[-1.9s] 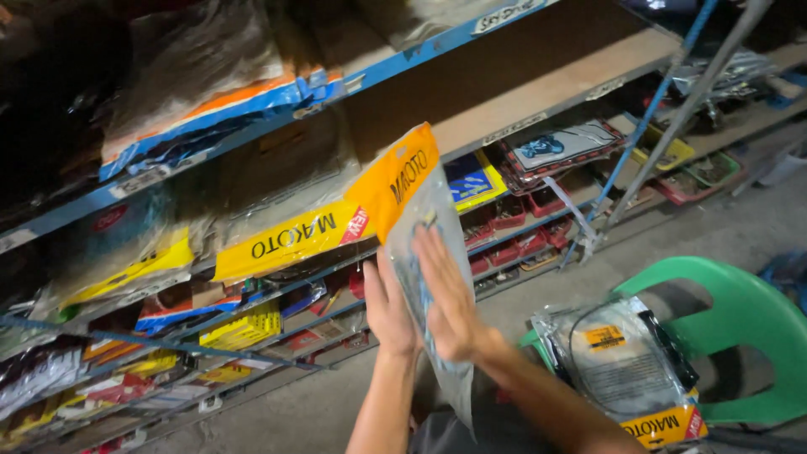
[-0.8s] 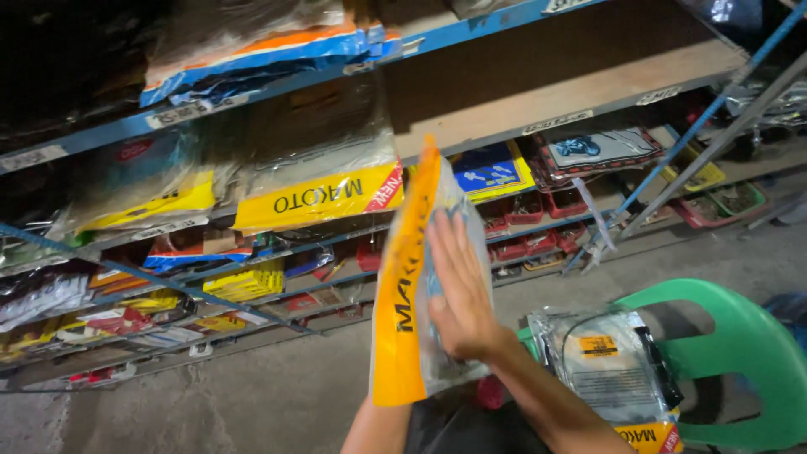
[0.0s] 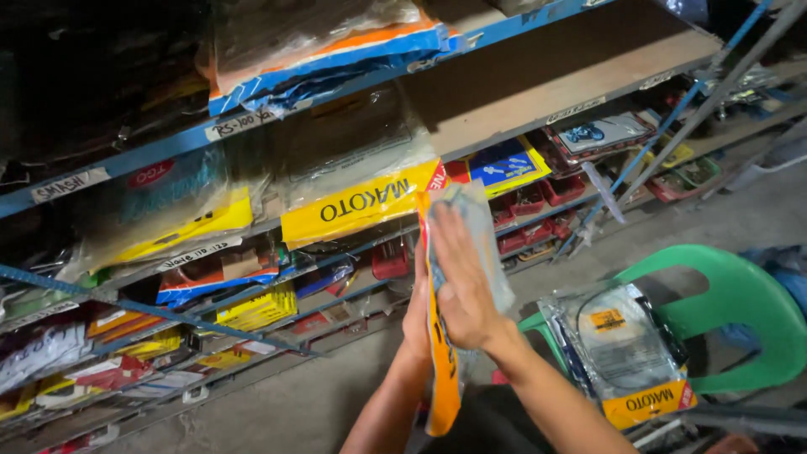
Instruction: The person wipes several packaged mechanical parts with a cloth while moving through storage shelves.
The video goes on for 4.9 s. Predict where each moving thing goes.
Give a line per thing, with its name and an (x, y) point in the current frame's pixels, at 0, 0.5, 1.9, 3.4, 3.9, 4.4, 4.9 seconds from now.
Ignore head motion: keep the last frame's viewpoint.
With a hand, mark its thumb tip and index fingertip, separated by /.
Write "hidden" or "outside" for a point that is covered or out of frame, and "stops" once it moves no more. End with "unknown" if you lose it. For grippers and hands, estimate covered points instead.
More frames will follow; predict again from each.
clear Makoto cable packet with yellow header: (460, 290) (456, 287) (614, 226) (475, 242) (449, 236) (517, 249) (577, 237)
blue-grey wiping cloth: (439, 252) (425, 269) (613, 209) (445, 260) (435, 246) (501, 244) (565, 232)
left hand: (435, 279)/(430, 228) (422, 295)/(424, 248) (628, 241)/(603, 188) (429, 251)/(451, 218) (438, 276)/(462, 227) (506, 237)/(506, 188) (532, 219)/(527, 196)
right hand: (446, 293)/(428, 221) (435, 301)/(424, 230) (633, 189)/(601, 141) (450, 260)/(433, 201) (433, 266)/(439, 205) (504, 259)/(493, 202) (584, 231)/(548, 179)

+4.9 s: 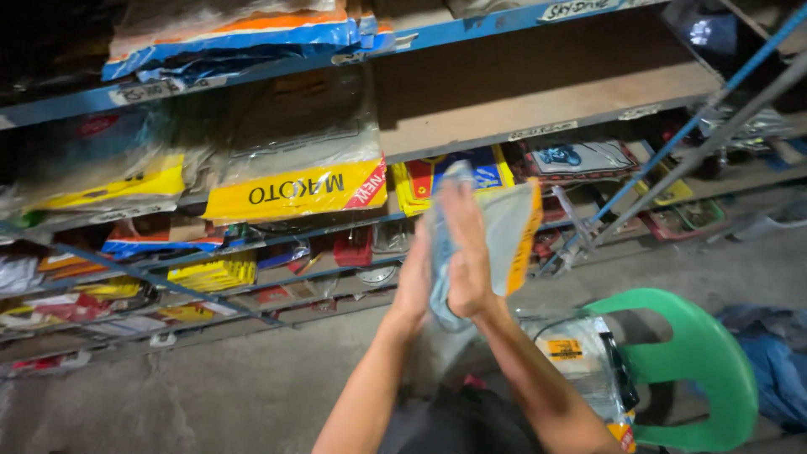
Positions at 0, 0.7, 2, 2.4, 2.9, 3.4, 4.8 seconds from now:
clear Makoto cable packet with yellow header: (467, 259) (443, 257) (419, 276) (468, 254) (523, 236) (487, 264) (552, 265)
blue-grey wiping cloth: (443, 252) (434, 249) (419, 278) (483, 226) (538, 208) (543, 216) (525, 326)
left hand: (428, 231)/(439, 206) (423, 288)/(455, 240) (404, 265)/(439, 235) (438, 252)/(460, 233) (540, 304)/(525, 227) (466, 286)/(464, 254) (428, 317)/(449, 273)
right hand: (458, 255)/(440, 192) (428, 269)/(444, 235) (440, 251)/(458, 202) (478, 229)/(497, 189) (520, 235)/(535, 195) (553, 203)/(545, 185) (568, 311)/(564, 301)

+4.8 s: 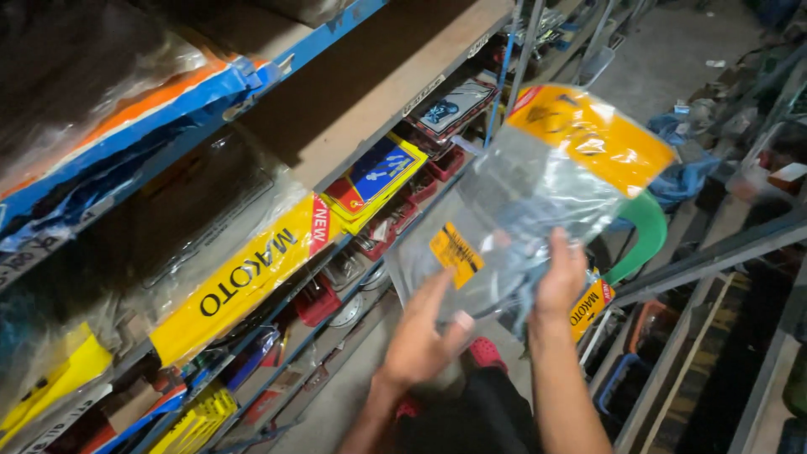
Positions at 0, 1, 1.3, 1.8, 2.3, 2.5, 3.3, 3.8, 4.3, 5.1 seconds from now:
clear Makoto cable packet with yellow header: (523, 208) (548, 180) (534, 226) (505, 229) (474, 280) (466, 294) (521, 182) (498, 167) (440, 207) (227, 283)
blue-grey wiping cloth: (536, 271) (490, 164) (489, 183) (458, 226) (460, 241) (486, 238) (616, 218) (574, 223) (535, 264) (364, 276)
left hand: (463, 320)/(448, 271) (485, 245)/(478, 216) (475, 257)/(478, 236) (424, 264)/(437, 225) (382, 266)/(399, 246) (365, 254)/(377, 234) (489, 233)/(423, 225) (462, 250)/(463, 251) (403, 303)/(416, 322) (209, 426)/(150, 418)
right hand: (562, 236)/(551, 231) (487, 219)/(467, 180) (491, 166)/(487, 183) (468, 201)/(441, 197) (439, 237)/(441, 236) (455, 259)/(464, 219) (606, 190)/(608, 202) (579, 181)/(581, 211) (523, 207)/(542, 237) (327, 252)/(325, 221)

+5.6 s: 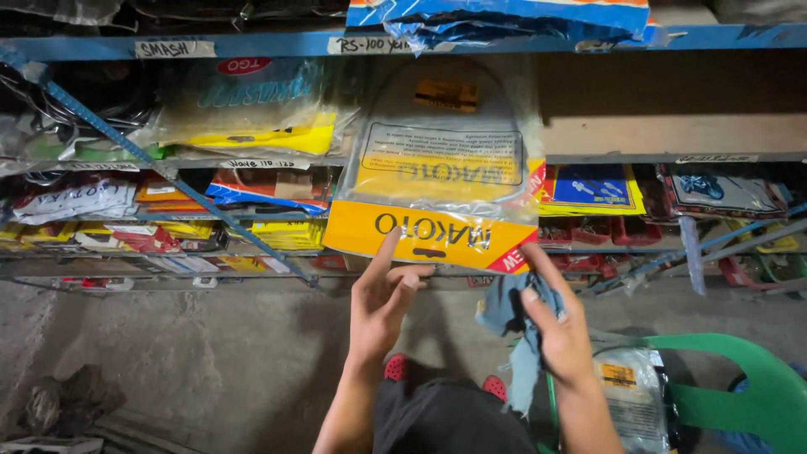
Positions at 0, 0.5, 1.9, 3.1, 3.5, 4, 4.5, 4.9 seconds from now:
clear Makoto cable packet with yellow header: (439, 161) (446, 154) (461, 42) stops
blue-grey wiping cloth: (517, 322) (501, 321) (554, 290) (591, 321) (576, 332) (566, 336) (608, 348) (633, 324)
clear Makoto cable packet with yellow header: (624, 401) (624, 401) (624, 401) (606, 322) (582, 338) (585, 348) (624, 334) (637, 310)
left hand: (414, 284)/(399, 233) (439, 284)/(411, 228) (524, 291)/(530, 266) (550, 289)/(540, 285) (524, 290)/(522, 289) (547, 308)/(545, 307) (595, 309)/(600, 315) (593, 277)/(633, 310)
right hand: (523, 296)/(527, 246) (503, 307)/(506, 249) (548, 288)/(575, 268) (579, 321)/(588, 319) (563, 330)/(569, 332) (561, 339)/(566, 335) (620, 351)/(616, 354) (607, 335)/(622, 317)

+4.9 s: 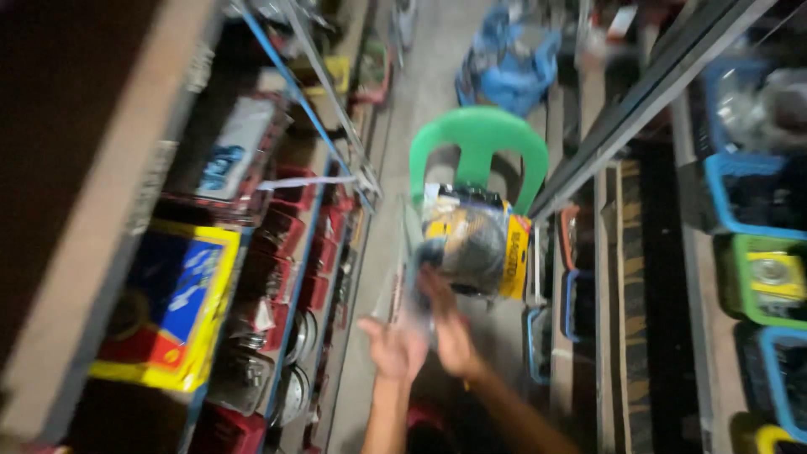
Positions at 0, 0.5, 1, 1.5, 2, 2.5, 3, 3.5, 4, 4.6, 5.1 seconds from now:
blue-grey wiping cloth: (425, 271) (388, 257) (312, 290) (280, 319) (279, 265) outside outside (315, 426) (353, 326) (207, 380) outside
clear Makoto cable packet with yellow header: (409, 277) (368, 368) (312, 302) (326, 283) (286, 330) outside outside (305, 313) (320, 219) (258, 363) outside
left hand: (360, 322)/(409, 271) outside/(361, 312) (294, 302)/(313, 243) (280, 268)/(316, 232) (254, 338)/(258, 261) (258, 435)/(297, 398) (247, 440)/(240, 366) (219, 307)/(198, 230) (299, 243)/(278, 212) (192, 320)/(234, 241) (162, 441)/(185, 367)
right hand: (433, 310)/(416, 278) (389, 332)/(373, 270) (338, 359)/(305, 296) (315, 422)/(264, 295) (286, 373)/(249, 315) outside outside (295, 306)/(229, 229) (367, 301)/(307, 215) (215, 417)/(163, 311) outside/(102, 451)

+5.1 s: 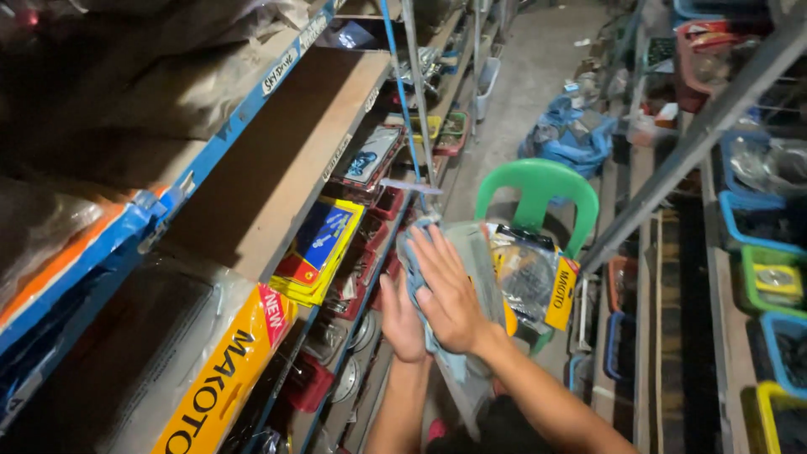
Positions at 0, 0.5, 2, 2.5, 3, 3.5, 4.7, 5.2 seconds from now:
blue-grey wiping cloth: (422, 284) (457, 302) (557, 236) (499, 204) (507, 214) (525, 202) (544, 205) (566, 185)
clear Makoto cable packet with yellow header: (460, 290) (460, 302) (554, 220) (493, 187) (494, 203) (524, 191) (553, 176) (554, 197)
left hand: (388, 284)/(404, 250) (439, 296)/(462, 290) (567, 231)/(571, 196) (480, 203)/(497, 178) (470, 220)/(493, 198) (512, 204)/(512, 162) (532, 207)/(533, 171) (529, 217)/(555, 176)
right hand: (419, 291)/(408, 241) (458, 284)/(447, 251) (556, 238)/(550, 208) (506, 202)/(502, 182) (493, 231)/(511, 208) (521, 223)/(527, 188) (547, 205)/(542, 162) (581, 182)/(586, 168)

